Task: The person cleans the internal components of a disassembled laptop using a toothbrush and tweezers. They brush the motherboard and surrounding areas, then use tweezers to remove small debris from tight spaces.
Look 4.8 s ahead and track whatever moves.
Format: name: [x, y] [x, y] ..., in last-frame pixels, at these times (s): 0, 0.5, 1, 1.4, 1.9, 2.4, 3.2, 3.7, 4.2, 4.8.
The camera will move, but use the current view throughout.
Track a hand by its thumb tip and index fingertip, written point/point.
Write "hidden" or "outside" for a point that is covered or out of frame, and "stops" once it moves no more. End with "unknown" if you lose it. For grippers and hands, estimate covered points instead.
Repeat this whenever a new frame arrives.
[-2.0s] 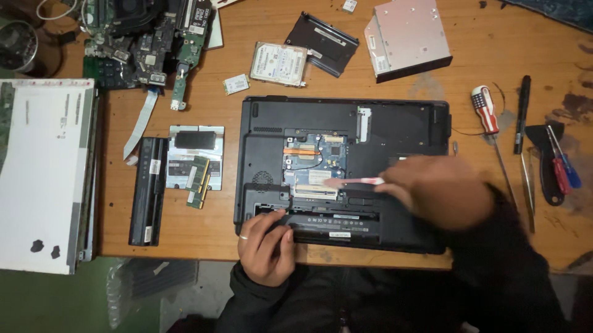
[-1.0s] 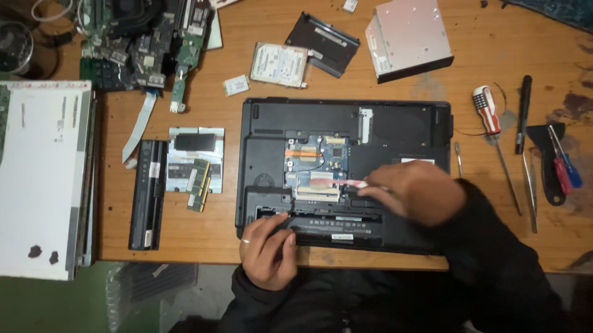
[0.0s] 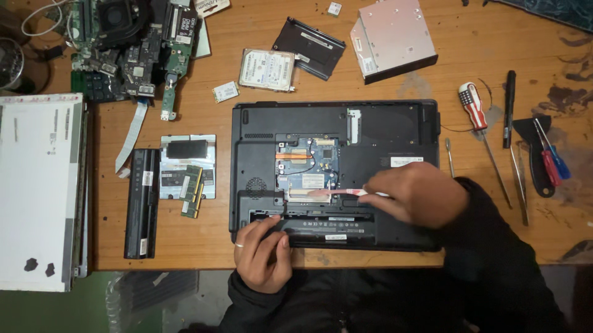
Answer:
pink and white toothbrush: [367, 192] [366, 195] [350, 200] [392, 175] [362, 237] [343, 240] [364, 237] [360, 234] [361, 184] [424, 91]
right hand: [358, 204]/[362, 195] [362, 205]/[370, 198] [347, 212]/[359, 207] [405, 187]/[391, 172] [360, 252]/[354, 228] [342, 247]/[333, 223] [359, 239]/[357, 223] [352, 234]/[351, 219] [364, 196]/[354, 178] [412, 140]/[413, 101]

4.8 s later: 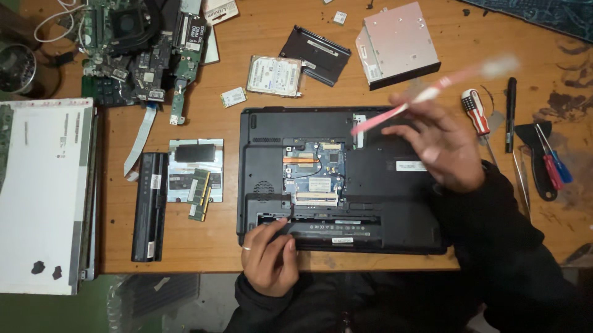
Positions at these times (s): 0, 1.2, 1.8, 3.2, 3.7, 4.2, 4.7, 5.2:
pink and white toothbrush: [427, 95] [388, 147] [385, 148] [381, 151] [377, 150] [378, 149] [385, 149] [377, 147]
right hand: [416, 143]/[417, 106] [392, 150]/[399, 146] [390, 150]/[395, 147] [387, 153]/[391, 149] [383, 150]/[385, 149] [384, 151]/[387, 150] [392, 150]/[393, 147] [383, 148]/[382, 143]

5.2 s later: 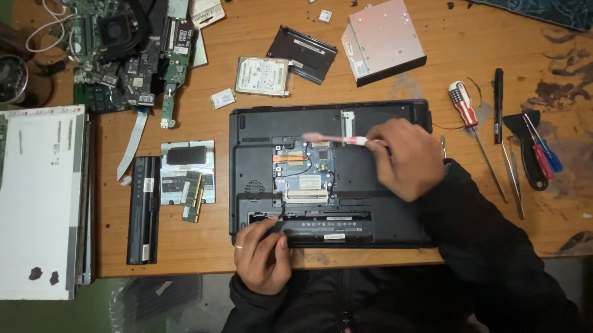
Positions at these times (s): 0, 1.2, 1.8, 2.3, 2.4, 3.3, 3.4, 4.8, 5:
pink and white toothbrush: [366, 142] [373, 146] [379, 151] [378, 139] [380, 136] [361, 164] [361, 173] [354, 190] [357, 188]
right hand: [372, 142]/[371, 138] [377, 148]/[380, 146] [378, 155]/[382, 147] [385, 143]/[381, 127] [393, 143]/[382, 125] [374, 175]/[364, 167] [370, 178]/[357, 172] [368, 205]/[351, 188] [367, 207]/[354, 190]

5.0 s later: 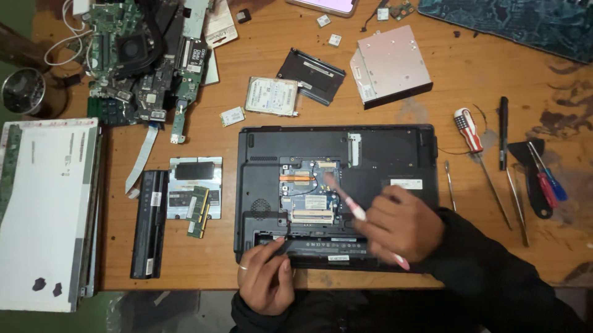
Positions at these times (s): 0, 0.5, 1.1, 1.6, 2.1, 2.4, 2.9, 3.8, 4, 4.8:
pink and white toothbrush: [363, 217] [368, 214] [377, 206] [378, 215] [378, 222] [379, 217] [380, 218] [381, 213] [377, 209] [334, 223]
right hand: [373, 237]/[361, 220] [377, 238]/[368, 224] [386, 212]/[375, 212] [389, 224]/[377, 225] [389, 230]/[376, 232] [388, 227]/[376, 226] [387, 222]/[377, 226] [392, 219]/[381, 221] [386, 216]/[376, 218] [348, 242]/[321, 229]

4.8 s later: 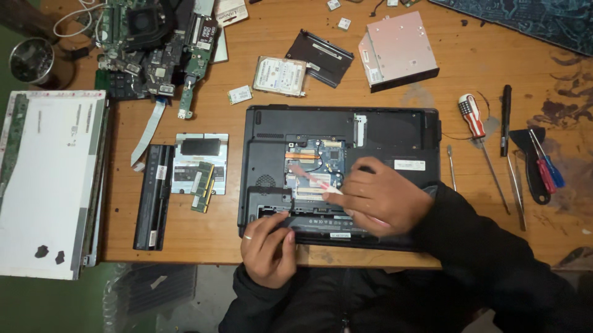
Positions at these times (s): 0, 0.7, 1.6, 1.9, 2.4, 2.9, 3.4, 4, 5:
pink and white toothbrush: [338, 194] [370, 198] [360, 193] [364, 193] [360, 190] [373, 188] [379, 192] [376, 184] [389, 185]
right hand: [351, 213]/[325, 199] [376, 202]/[357, 205] [378, 199]/[360, 200] [376, 199]/[364, 201] [392, 197]/[362, 199] [405, 187]/[370, 198] [411, 183]/[379, 203] [407, 173]/[375, 190] [437, 164]/[391, 193]

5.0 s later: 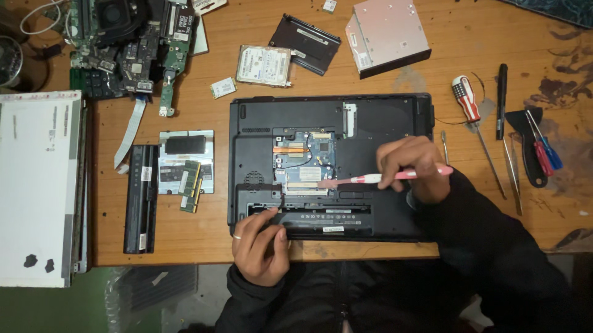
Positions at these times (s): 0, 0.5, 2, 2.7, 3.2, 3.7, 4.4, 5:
pink and white toothbrush: [383, 178] [365, 173] [346, 178] [362, 170] [368, 171] [364, 174] [375, 170] [360, 175]
right hand: [432, 155]/[385, 185] [398, 159]/[361, 182] [397, 210]/[343, 187] [379, 171]/[368, 164] [383, 178]/[374, 172] [381, 180]/[373, 175] [391, 178]/[380, 171] [375, 182]/[365, 175]

